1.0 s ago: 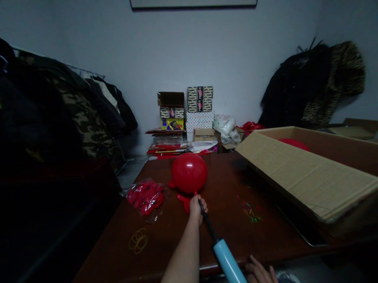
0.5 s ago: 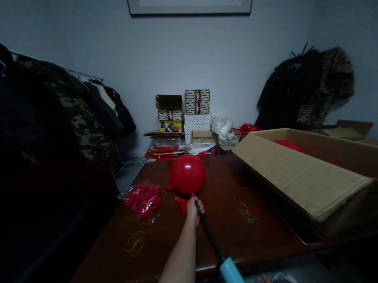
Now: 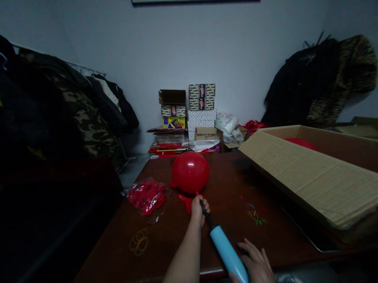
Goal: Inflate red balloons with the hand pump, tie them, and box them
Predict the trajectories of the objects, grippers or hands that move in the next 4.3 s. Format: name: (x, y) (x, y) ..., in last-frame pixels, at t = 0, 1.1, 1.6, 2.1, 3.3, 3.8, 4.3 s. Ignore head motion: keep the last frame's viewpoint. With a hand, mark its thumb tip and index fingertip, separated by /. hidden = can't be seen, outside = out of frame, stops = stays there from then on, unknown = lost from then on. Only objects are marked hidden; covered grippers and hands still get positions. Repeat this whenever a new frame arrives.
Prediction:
blue and black hand pump: (223, 245) (234, 269) (235, 270) (224, 246) (239, 278) (234, 267) (219, 239)

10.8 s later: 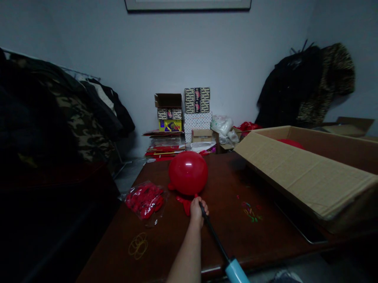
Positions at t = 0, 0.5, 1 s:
blue and black hand pump: (233, 268) (230, 266) (216, 237)

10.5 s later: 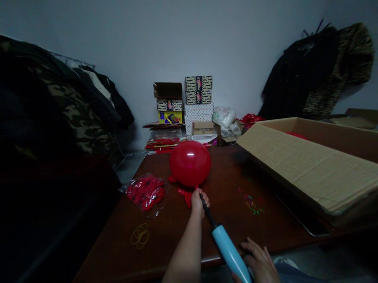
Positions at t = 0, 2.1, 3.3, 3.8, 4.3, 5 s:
blue and black hand pump: (225, 244) (221, 236) (232, 258) (229, 251) (216, 228) (230, 252)
right hand: (238, 275)/(238, 263) (230, 260)/(231, 249) unknown

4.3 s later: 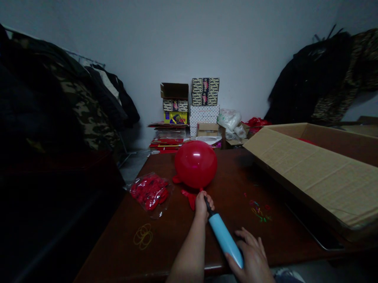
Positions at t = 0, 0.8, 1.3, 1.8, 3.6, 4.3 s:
blue and black hand pump: (222, 234) (236, 260) (239, 267) (227, 246) (237, 263) (224, 241)

